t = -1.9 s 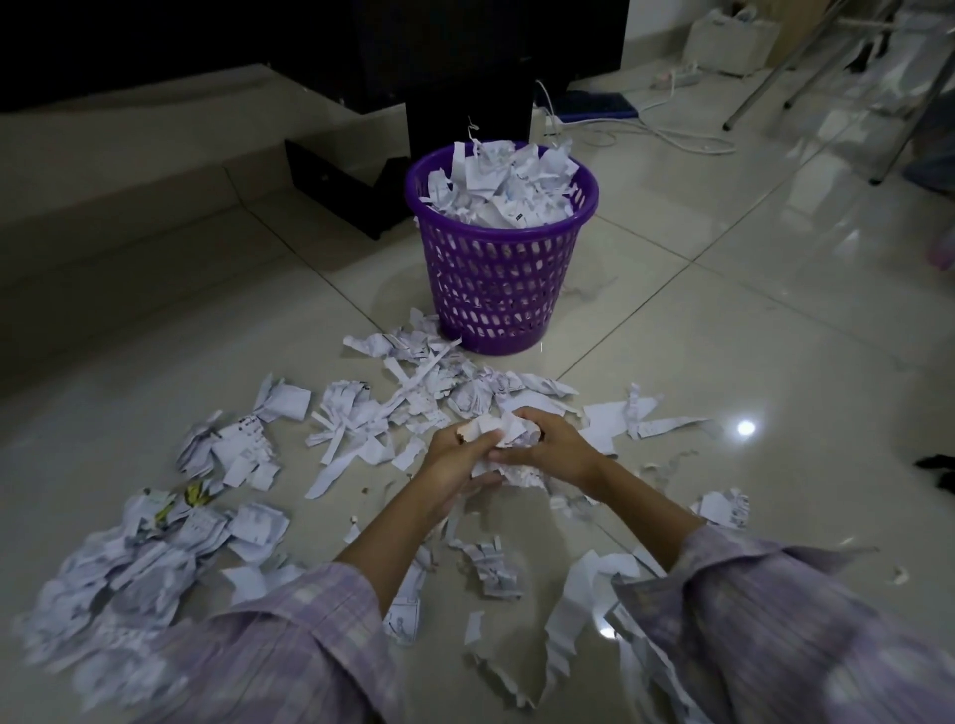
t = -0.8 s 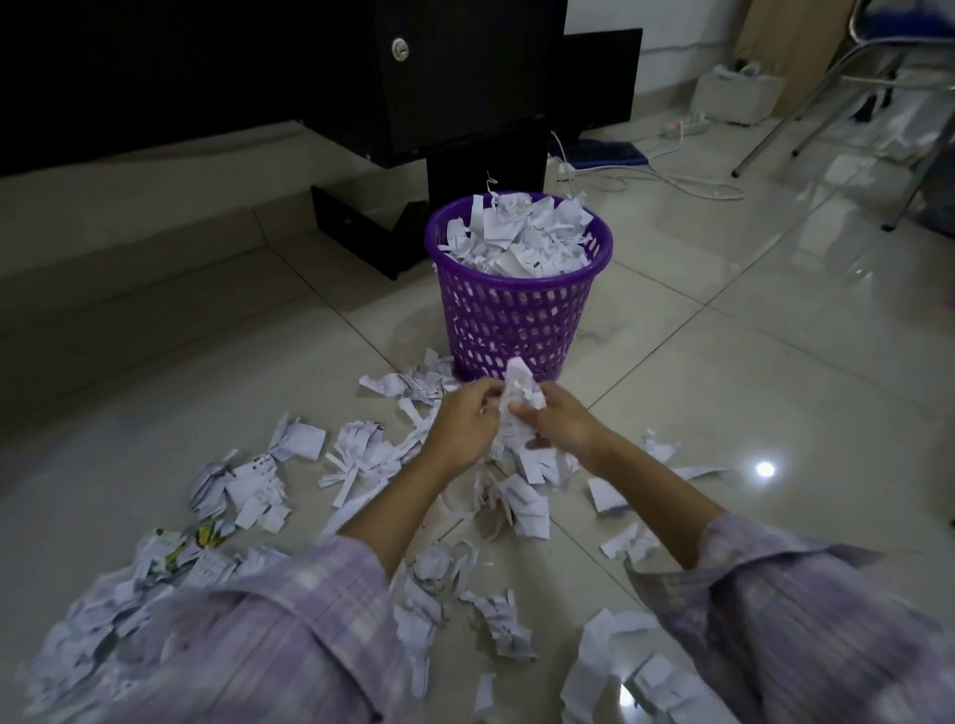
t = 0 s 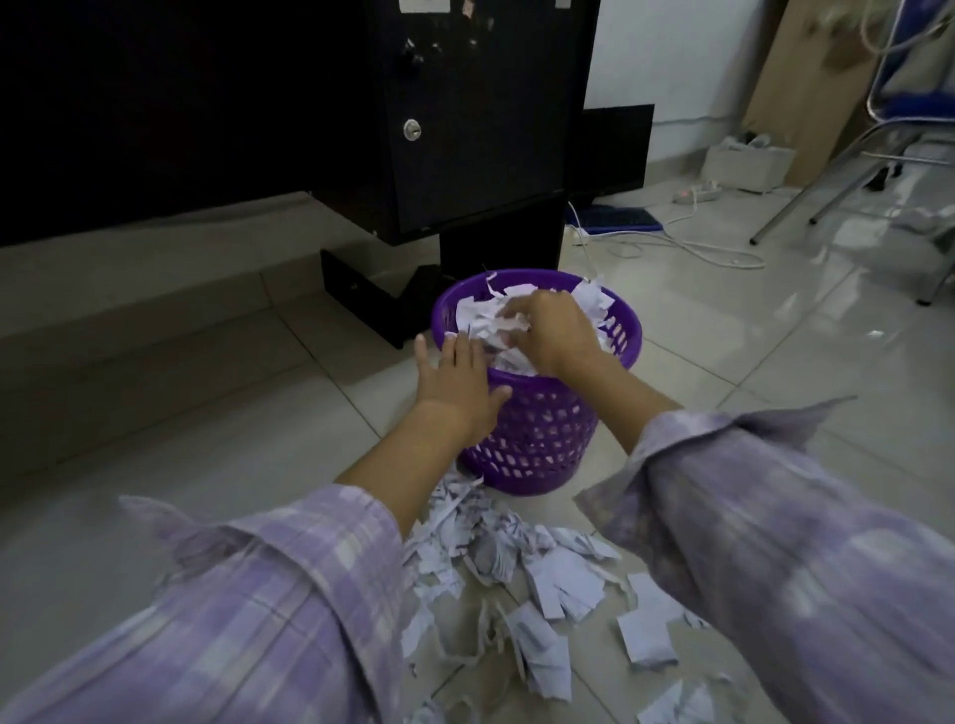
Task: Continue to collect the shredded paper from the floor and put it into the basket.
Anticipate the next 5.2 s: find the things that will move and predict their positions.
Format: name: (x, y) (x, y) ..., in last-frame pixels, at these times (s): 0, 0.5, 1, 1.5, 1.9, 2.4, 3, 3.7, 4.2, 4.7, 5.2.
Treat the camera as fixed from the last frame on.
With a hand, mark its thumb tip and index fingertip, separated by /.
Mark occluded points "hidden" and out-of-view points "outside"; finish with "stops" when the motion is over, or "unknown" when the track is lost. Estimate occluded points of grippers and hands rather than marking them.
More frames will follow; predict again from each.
left hand: (504, 380)/(475, 329) (499, 414)/(481, 346) (497, 419)/(484, 346) (477, 374)/(467, 354) (348, 519)/(350, 507) outside outside outside outside outside outside
right hand: (507, 336)/(501, 317) (505, 365)/(488, 372) (500, 368)/(492, 376) (524, 332)/(505, 327) (483, 478)/(463, 480) outside outside outside outside outside outside

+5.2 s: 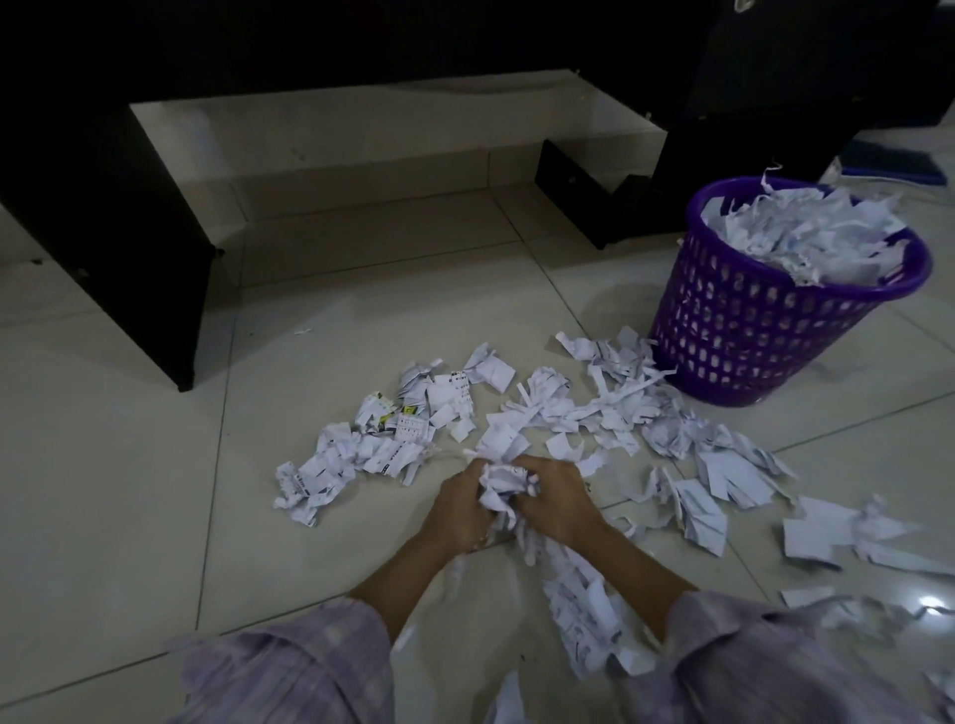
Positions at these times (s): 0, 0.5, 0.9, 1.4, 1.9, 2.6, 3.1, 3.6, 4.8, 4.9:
bunch of shredded white paper: (504, 490) (549, 445) (583, 409) (574, 433) (599, 416) (785, 203) (800, 222) (780, 250) (796, 244) (799, 244)
left hand: (496, 504)/(487, 482) (560, 475)/(550, 442) (571, 452)/(554, 437) (542, 406)/(565, 429) (586, 427)/(574, 403) (754, 254)/(750, 242) (769, 248)/(766, 177) (750, 257)/(740, 266) (759, 247)/(743, 256) (762, 238)/(750, 243)
right hand: (519, 498)/(513, 496) (527, 446)/(545, 430) (589, 406)/(598, 383) (580, 430)/(575, 430) (595, 391)/(577, 408) (759, 225)/(769, 211) (810, 241)/(807, 212) (795, 274)/(771, 249) (828, 225)/(782, 239) (839, 222)/(791, 232)

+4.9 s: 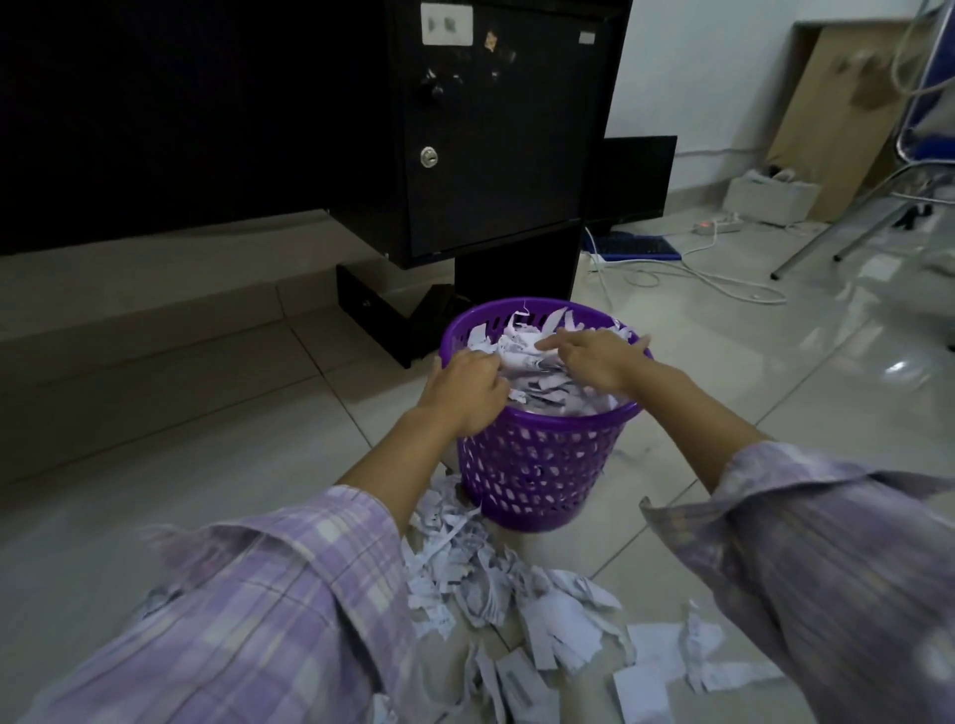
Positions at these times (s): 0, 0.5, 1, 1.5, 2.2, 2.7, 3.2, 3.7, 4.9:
large bunch of paper strips: hidden hidden hidden (376, 584) (355, 624) (336, 659) (347, 673) outside outside
left hand: (500, 374)/(498, 375) (455, 367)/(464, 362) (310, 568)/(324, 553) (320, 589)/(315, 547) (317, 640)/(340, 631) (327, 654)/(315, 594) (369, 688)/(366, 654) outside/(326, 698) outside/(334, 665)
right hand: (563, 346)/(533, 356) (550, 341)/(522, 349) (464, 545)/(444, 532) (397, 556)/(429, 484) (330, 680)/(356, 583) (359, 679)/(352, 651) outside/(351, 654) outside/(359, 696) outside

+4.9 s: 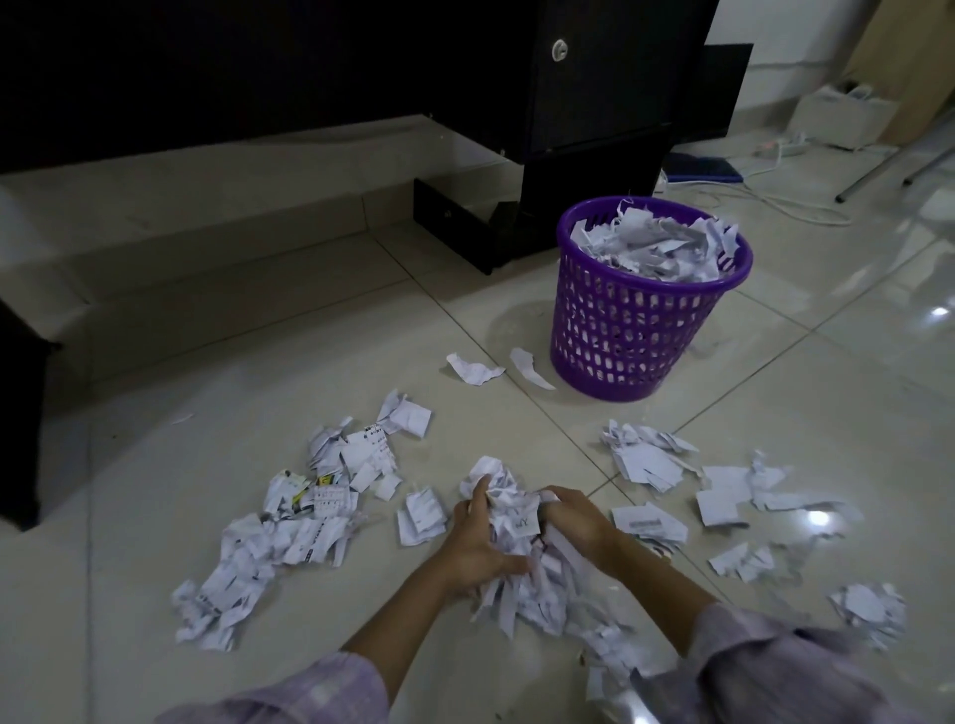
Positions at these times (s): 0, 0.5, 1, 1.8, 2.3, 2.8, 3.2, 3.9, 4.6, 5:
large bunch of paper strips: (515, 534) (527, 497) (515, 453) (534, 436) (551, 418) (578, 409) (600, 415) (653, 318) (639, 223) (617, 251)
left hand: (537, 562)/(483, 473) (541, 501)/(477, 443) (475, 443)/(527, 471) (519, 427)/(554, 441) (509, 416)/(492, 407) (550, 407)/(563, 395) (574, 411)/(591, 403) (607, 335)/(620, 323) (633, 280)/(620, 258) (639, 301)/(620, 247)
right hand: (537, 508)/(526, 518) (515, 475)/(513, 461) (527, 431)/(528, 410) (532, 435)/(516, 434) (564, 426)/(550, 407) (588, 410)/(567, 403) (601, 399)/(570, 409) (659, 326)/(650, 315) (664, 230)/(672, 188) (640, 272)/(630, 240)

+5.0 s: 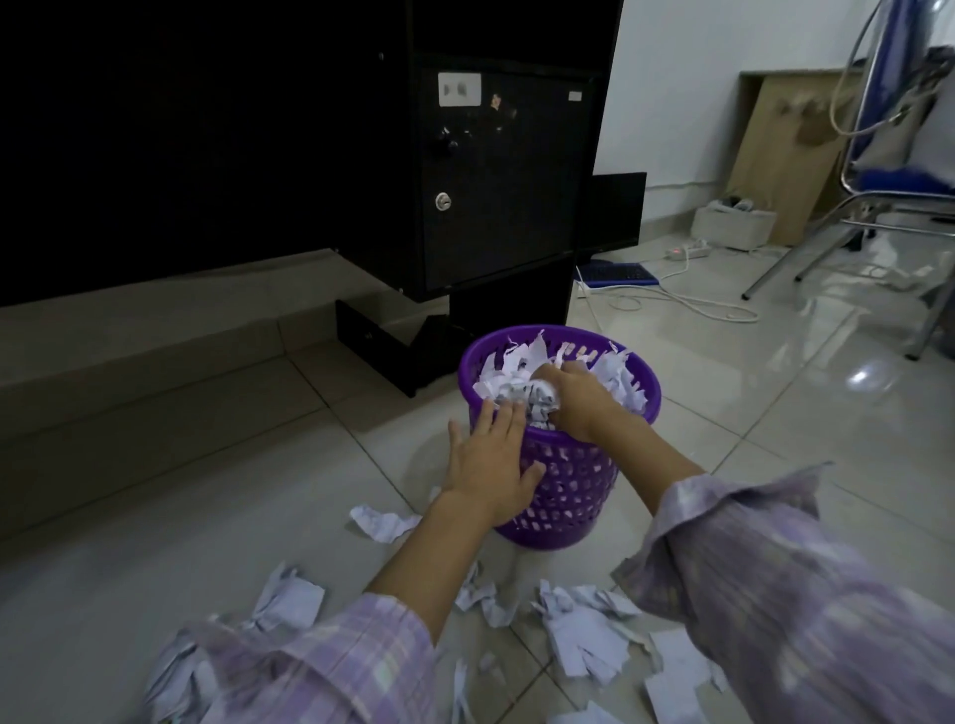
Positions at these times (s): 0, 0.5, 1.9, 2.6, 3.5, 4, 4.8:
small bunch of flat paper scraps: (586, 717) (586, 717) (586, 717) (586, 717) outside (492, 712) (496, 667)
left hand: (543, 455)/(519, 392) (540, 471)/(521, 393) (523, 421)/(516, 413) (489, 546)/(483, 564) outside outside (477, 680)/(465, 667)
right hand: (549, 410)/(537, 375) (541, 410)/(545, 420) (572, 385)/(547, 380) (622, 530)/(606, 532) outside outside (557, 640)/(571, 613)

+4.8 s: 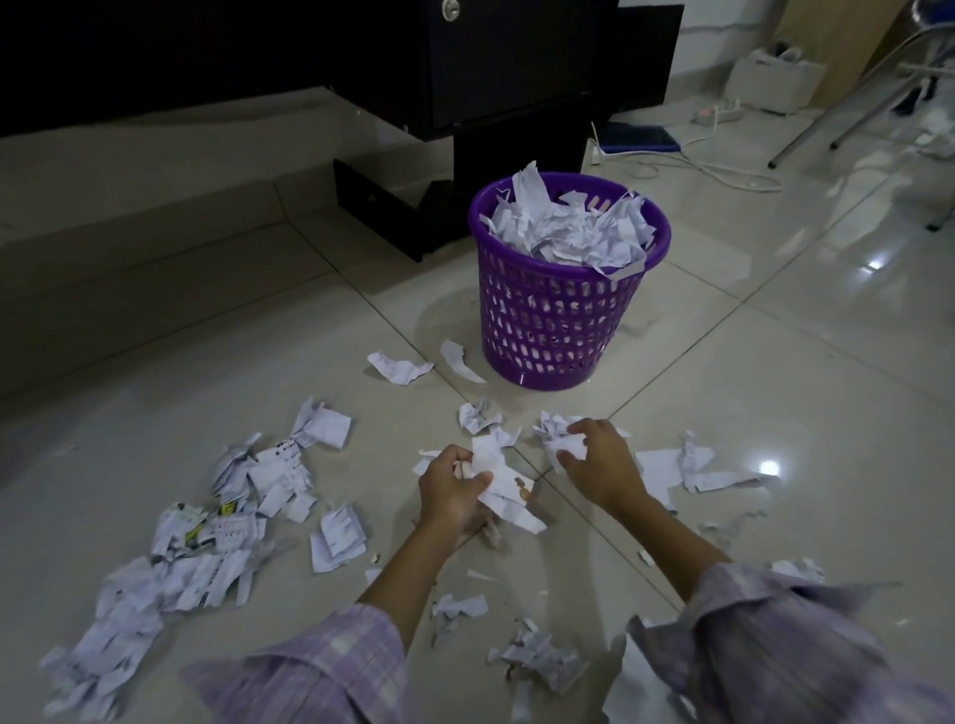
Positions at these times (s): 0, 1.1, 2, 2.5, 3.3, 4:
small bunch of flat paper scraps: (500, 484) (493, 494) (548, 476) (561, 494) (549, 500) (523, 479)
left hand: (486, 474)/(476, 465) (482, 486)/(468, 478) (534, 478)/(525, 468) (545, 487)/(537, 474) (533, 488)/(526, 473) (539, 465)/(515, 472)
right hand: (555, 451)/(567, 434) (527, 457)/(534, 456) (574, 456)/(579, 450) (625, 510)/(655, 441) (610, 470)/(626, 481) (523, 492)/(532, 477)

